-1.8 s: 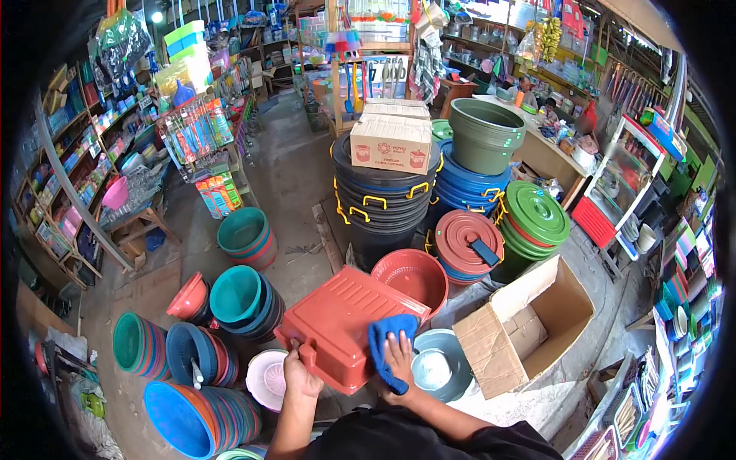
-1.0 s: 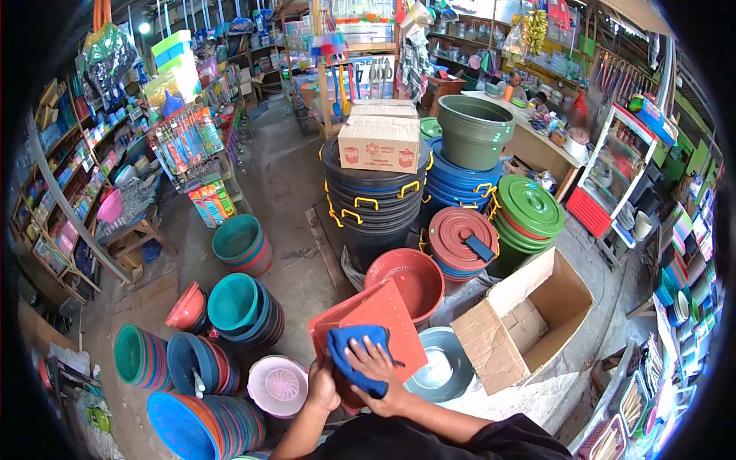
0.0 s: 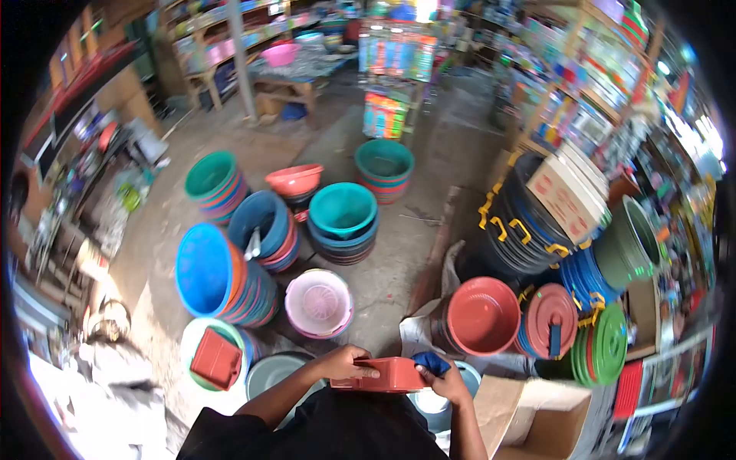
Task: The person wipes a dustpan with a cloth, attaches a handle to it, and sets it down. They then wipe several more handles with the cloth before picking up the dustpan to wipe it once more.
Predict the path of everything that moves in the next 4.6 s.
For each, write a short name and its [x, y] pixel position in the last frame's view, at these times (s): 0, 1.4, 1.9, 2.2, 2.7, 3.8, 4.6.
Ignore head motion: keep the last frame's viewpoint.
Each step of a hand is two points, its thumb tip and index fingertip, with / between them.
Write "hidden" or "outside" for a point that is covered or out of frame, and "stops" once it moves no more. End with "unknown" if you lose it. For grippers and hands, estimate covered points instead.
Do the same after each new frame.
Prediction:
red plastic dustpan: [383, 375] [268, 318] [281, 299] [319, 284] [427, 321] [418, 326] [398, 312]
blue cleaning cloth: [431, 363] [260, 254] [337, 245] [463, 292] [545, 418] [542, 434] [546, 410]
white dustpan handle: [256, 242] [247, 232] [290, 212] [387, 236] [483, 362] [484, 372] [482, 359]
left hand: [376, 379]/[371, 369] [266, 337]/[251, 335] [276, 317]/[258, 303] [310, 301]/[293, 279] [405, 334]/[403, 301] [393, 333]/[401, 301] [387, 323]/[392, 292]
right hand: [416, 370]/[418, 364] [252, 249]/[258, 253] [334, 242]/[341, 234] [475, 280]/[473, 282] [562, 409]/[554, 409] [561, 423]/[553, 423] [565, 400]/[565, 397]

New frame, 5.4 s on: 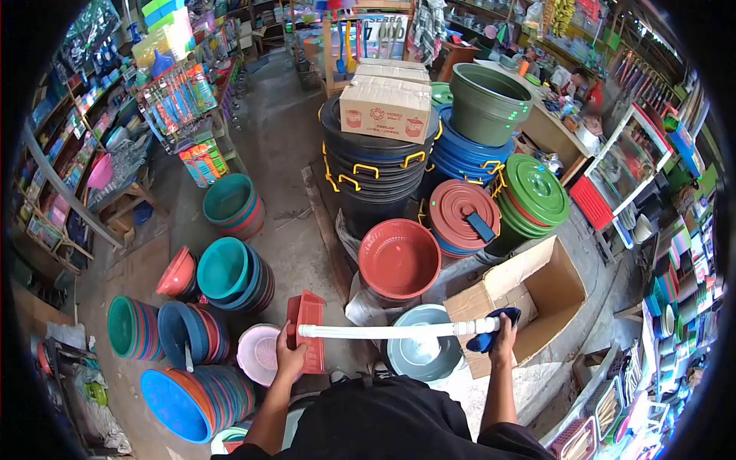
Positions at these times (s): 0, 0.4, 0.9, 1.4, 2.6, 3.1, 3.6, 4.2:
red plastic dustpan: [306, 332] [300, 329] [318, 312] [337, 313] [313, 457] outside outside outside
blue cleaning cloth: [492, 330] [501, 309] [341, 336] [362, 351] [416, 351] [298, 447] outside hidden
white dustpan handle: [398, 331] [393, 319] [421, 348] [404, 372] [372, 411] outside outside hidden
left hand: [305, 346]/[290, 323] [299, 345]/[282, 323] [324, 339]/[309, 313] [333, 347]/[321, 321] outside outside outside unknown
right hand: [504, 315]/[500, 316] [501, 295]/[501, 298] [353, 356]/[353, 317] [344, 362]/[342, 355] [411, 343]/[407, 337] [289, 451]/[284, 440] outside unknown

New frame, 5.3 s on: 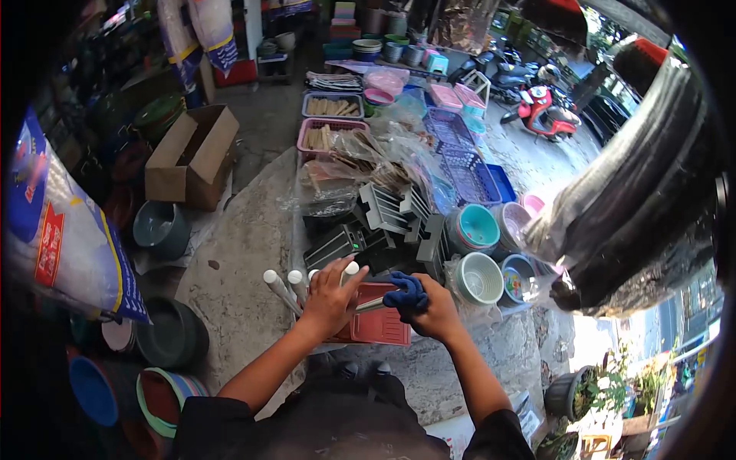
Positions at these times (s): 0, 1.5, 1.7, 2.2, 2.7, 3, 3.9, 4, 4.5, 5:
red plastic dustpan: [375, 319] [352, 347] [352, 347] hidden hidden hidden hidden hidden hidden hidden
red plastic dustpan: [162, 400] [162, 400] [162, 400] [162, 400] [161, 398] [149, 395] [120, 321] [117, 304] [105, 236] [102, 228]
blue cleaning cloth: [406, 294] [273, 425] [251, 430] [171, 388] [173, 387] [157, 384] [130, 269] [125, 248] [109, 232] [107, 220]
white dustpan handle: [366, 301] [331, 340] [331, 340] hidden hidden hidden hidden hidden hidden hidden
left hand: [355, 298]/[366, 271] [268, 455]/[245, 443] outside [185, 457]/[180, 454] [161, 434]/[160, 434] [160, 426]/[159, 427] [112, 332]/[117, 340] [107, 311]/[112, 316] [89, 239]/[93, 245] [86, 232]/[88, 238]
right hand: [398, 306]/[408, 279] [276, 427]/[268, 416] [245, 430]/[240, 419] [162, 394]/[164, 379] [165, 387]/[166, 374] [151, 383]/[152, 377] [124, 265]/[133, 270] [121, 241]/[127, 246] [113, 236]/[107, 237] [108, 224]/[106, 224]

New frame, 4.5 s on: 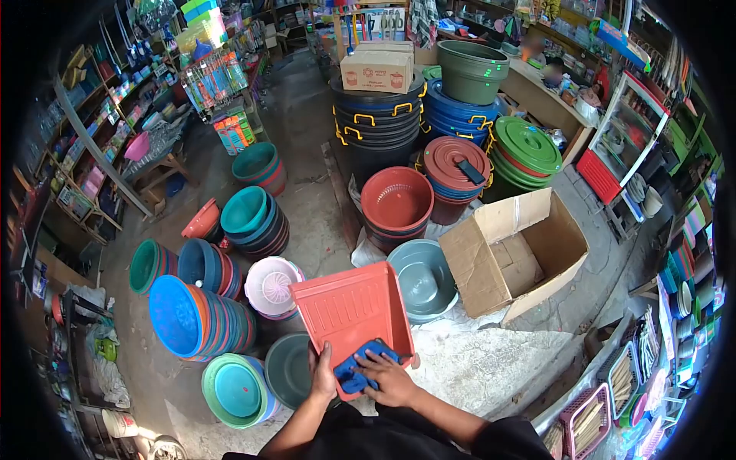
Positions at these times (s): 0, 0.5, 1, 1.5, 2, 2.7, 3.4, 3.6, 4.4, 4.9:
red plastic dustpan: [353, 323] [362, 314] [392, 321] [394, 328] [384, 332] [372, 316] [365, 322] [374, 322] [359, 312] [368, 332]
blue cleaning cloth: [365, 365] [378, 360] [350, 315] [369, 311] [416, 295] [414, 330] [439, 341] [440, 344] [414, 333] [396, 314]
left hand: [324, 346]/[323, 334] [327, 337]/[324, 322] [352, 340]/[360, 337] [355, 345]/[358, 331] [353, 347]/[353, 332] [330, 333]/[336, 317] [305, 331]/[328, 323] [324, 332]/[336, 328] [347, 348]/[345, 345] [321, 351]/[335, 353]
right hand: [364, 391]/[355, 368] [375, 380]/[371, 358] [355, 332]/[348, 322] [367, 345]/[360, 304] [399, 322]/[406, 286] [427, 351]/[413, 331] [435, 343]/[426, 332] [434, 355]/[427, 334] [417, 331]/[419, 320] [391, 330]/[385, 303]

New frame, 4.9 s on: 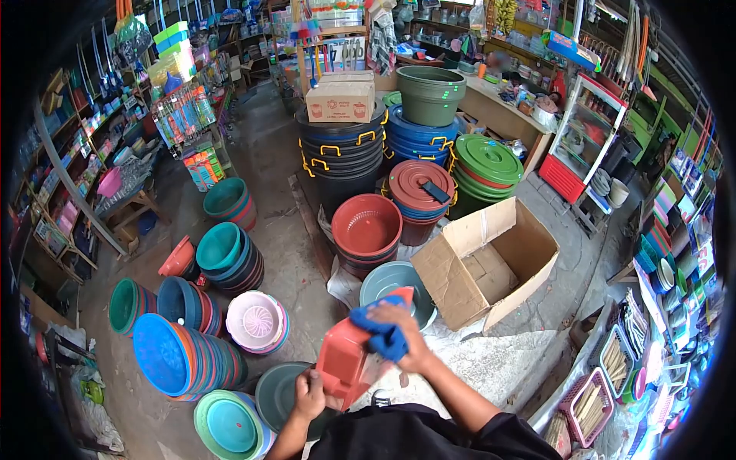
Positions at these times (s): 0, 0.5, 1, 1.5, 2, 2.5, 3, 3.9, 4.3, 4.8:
red plastic dustpan: [357, 351] [360, 354] [342, 330] [333, 332] [351, 334] [368, 348] [315, 331] [212, 307] [201, 320] [214, 314]
blue cleaning cloth: [382, 328] [361, 331] [342, 360] [403, 337] [377, 341] [374, 305] [342, 294] [226, 295] [201, 311] [192, 322]
left hand: [315, 372]/[328, 373] [325, 363]/[335, 371] [309, 333]/[320, 328] [278, 336]/[298, 325] [301, 344]/[323, 339] [320, 348]/[333, 345] [299, 334]/[303, 336] [220, 329]/[220, 330] [206, 316]/[198, 340] [217, 303]/[216, 333]
right hand: [379, 344]/[370, 320] [367, 361]/[349, 317] [343, 397]/[320, 358] [401, 347]/[404, 328] [370, 363]/[369, 325] [364, 319]/[365, 291] [343, 300]/[341, 292] [234, 290]/[215, 294] [201, 317]/[183, 307] [190, 326]/[181, 322]

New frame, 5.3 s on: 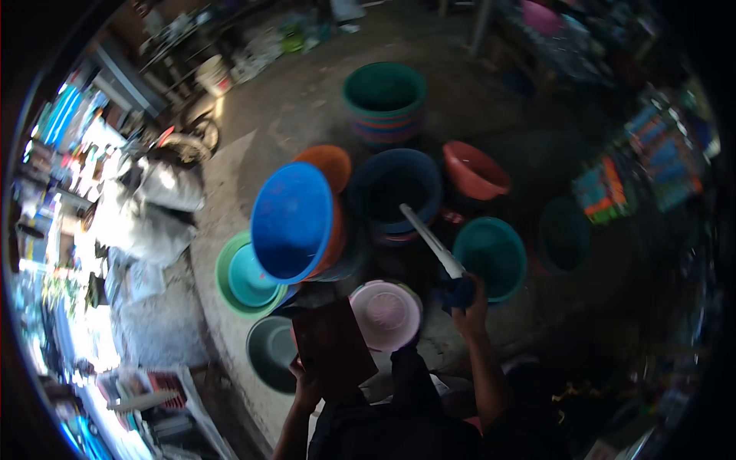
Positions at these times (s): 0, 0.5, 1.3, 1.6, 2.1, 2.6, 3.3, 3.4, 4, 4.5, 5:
red plastic dustpan: [333, 347] [386, 350] outside outside outside outside outside outside outside [334, 454] [321, 426]
blue cleaning cloth: [457, 293] outside outside outside outside outside outside outside outside outside outside
white dustpan handle: [431, 240] [464, 425] outside outside outside outside outside outside outside outside outside
left hand: [324, 374]/[304, 355] [366, 358]/[368, 327] outside outside outside outside outside outside outside [309, 448]/[327, 445] [303, 427]/[315, 418]
right hand: [452, 295]/[466, 277] outside outside outside outside outside outside outside outside outside outside

